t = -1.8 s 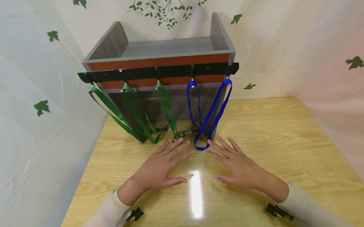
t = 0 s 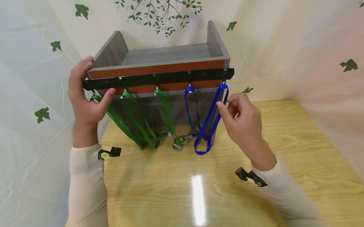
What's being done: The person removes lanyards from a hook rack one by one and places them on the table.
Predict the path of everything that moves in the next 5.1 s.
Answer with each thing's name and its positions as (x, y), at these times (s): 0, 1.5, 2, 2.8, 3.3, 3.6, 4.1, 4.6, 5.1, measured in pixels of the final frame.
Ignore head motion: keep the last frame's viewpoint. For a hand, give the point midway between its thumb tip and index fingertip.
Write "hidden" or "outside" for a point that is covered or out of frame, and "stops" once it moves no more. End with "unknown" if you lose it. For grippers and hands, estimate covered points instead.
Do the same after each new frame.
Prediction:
blue lanyard: (213, 119) (217, 117) (233, 110) (266, 94) (279, 84) (285, 82) (293, 77) (294, 71) (290, 75)
right hand: (224, 103) (221, 107) (237, 96) (269, 83) (286, 71) (297, 64) (307, 57) (309, 50) (303, 55)

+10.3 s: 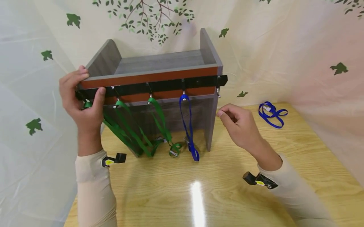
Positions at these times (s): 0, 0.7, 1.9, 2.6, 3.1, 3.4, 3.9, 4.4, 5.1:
blue lanyard: (188, 127) (188, 127) (188, 127) (191, 122) (197, 136) (197, 135) (206, 138) (214, 136) (234, 129)
right hand: (218, 115) (204, 127) (191, 134) (197, 131) (204, 129) (203, 122) (202, 121) (212, 121) (233, 112)

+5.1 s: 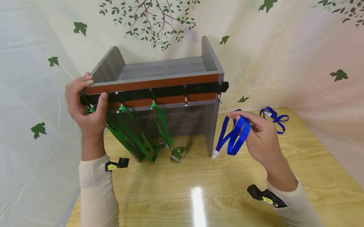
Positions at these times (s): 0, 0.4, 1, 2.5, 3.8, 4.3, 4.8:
blue lanyard: (234, 134) hidden (262, 117) (248, 106) (239, 122) stops
right hand: (233, 116) (248, 107) (260, 99) (250, 93) (240, 117) (241, 117) (242, 114)

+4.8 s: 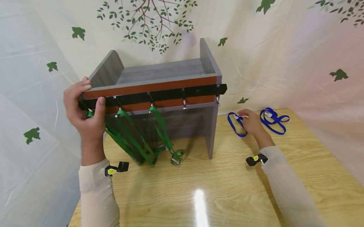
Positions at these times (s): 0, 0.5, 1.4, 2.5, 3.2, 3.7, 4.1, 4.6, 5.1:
right hand: (242, 115) (244, 108) (236, 108) (206, 130) (182, 137) (171, 135) (169, 145) (169, 140) (169, 140)

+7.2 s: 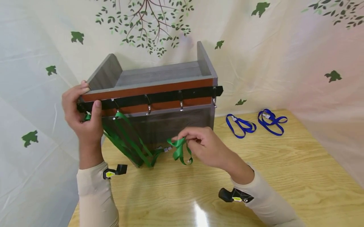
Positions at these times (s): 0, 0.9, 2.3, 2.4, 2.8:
green lanyard: (180, 149) (188, 152) (211, 152) (211, 150) (223, 145)
right hand: (182, 141) (190, 143) (208, 136) (211, 135) (221, 131)

